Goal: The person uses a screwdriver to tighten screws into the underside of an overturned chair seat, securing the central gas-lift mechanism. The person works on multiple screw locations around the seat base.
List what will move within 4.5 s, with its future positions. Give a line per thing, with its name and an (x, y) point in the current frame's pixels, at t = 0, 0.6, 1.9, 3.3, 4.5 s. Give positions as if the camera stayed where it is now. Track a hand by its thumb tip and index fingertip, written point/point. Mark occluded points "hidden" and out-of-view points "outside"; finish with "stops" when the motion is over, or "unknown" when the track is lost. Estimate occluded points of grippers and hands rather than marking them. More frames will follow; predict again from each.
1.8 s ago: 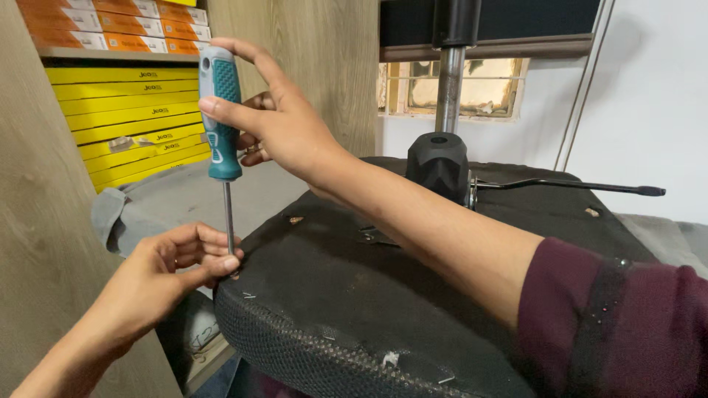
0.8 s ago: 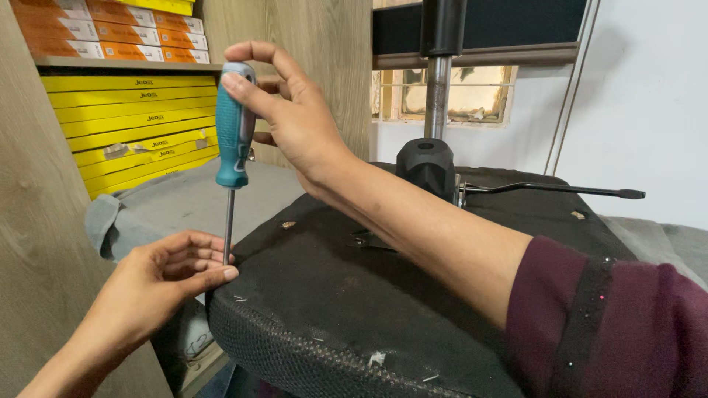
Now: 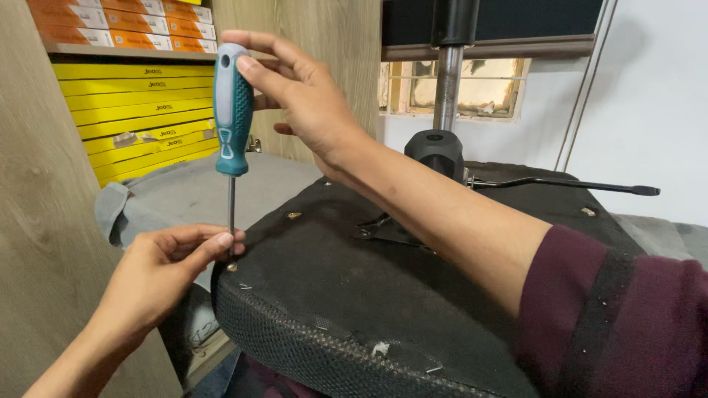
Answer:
teal and grey screwdriver: (231, 147) (229, 145) (246, 151) (231, 146) (246, 150)
left hand: (226, 236)/(236, 242) (222, 230)/(239, 225) (236, 233)/(237, 235) (235, 264)/(229, 241) (234, 263)/(228, 241)
right hand: (237, 64)/(221, 42) (240, 57)/(222, 39) (256, 58)/(236, 48) (239, 65)/(231, 27) (259, 64)/(249, 50)

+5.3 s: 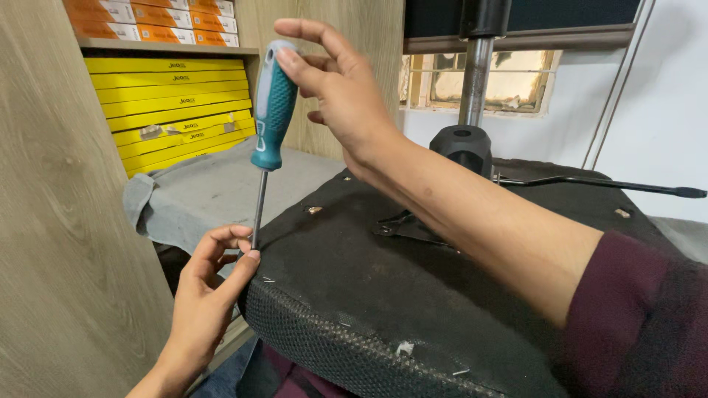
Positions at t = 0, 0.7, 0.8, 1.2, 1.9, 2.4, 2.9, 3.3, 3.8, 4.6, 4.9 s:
right hand: (284, 58)/(278, 33) (285, 53)/(272, 44) (275, 57)/(275, 42) (272, 55)/(263, 34) (276, 51)/(272, 16) (281, 59)/(265, 33) (281, 55)/(268, 37) (276, 57)/(265, 34) (282, 60)/(273, 42) (286, 57)/(270, 36) (287, 61)/(281, 32)

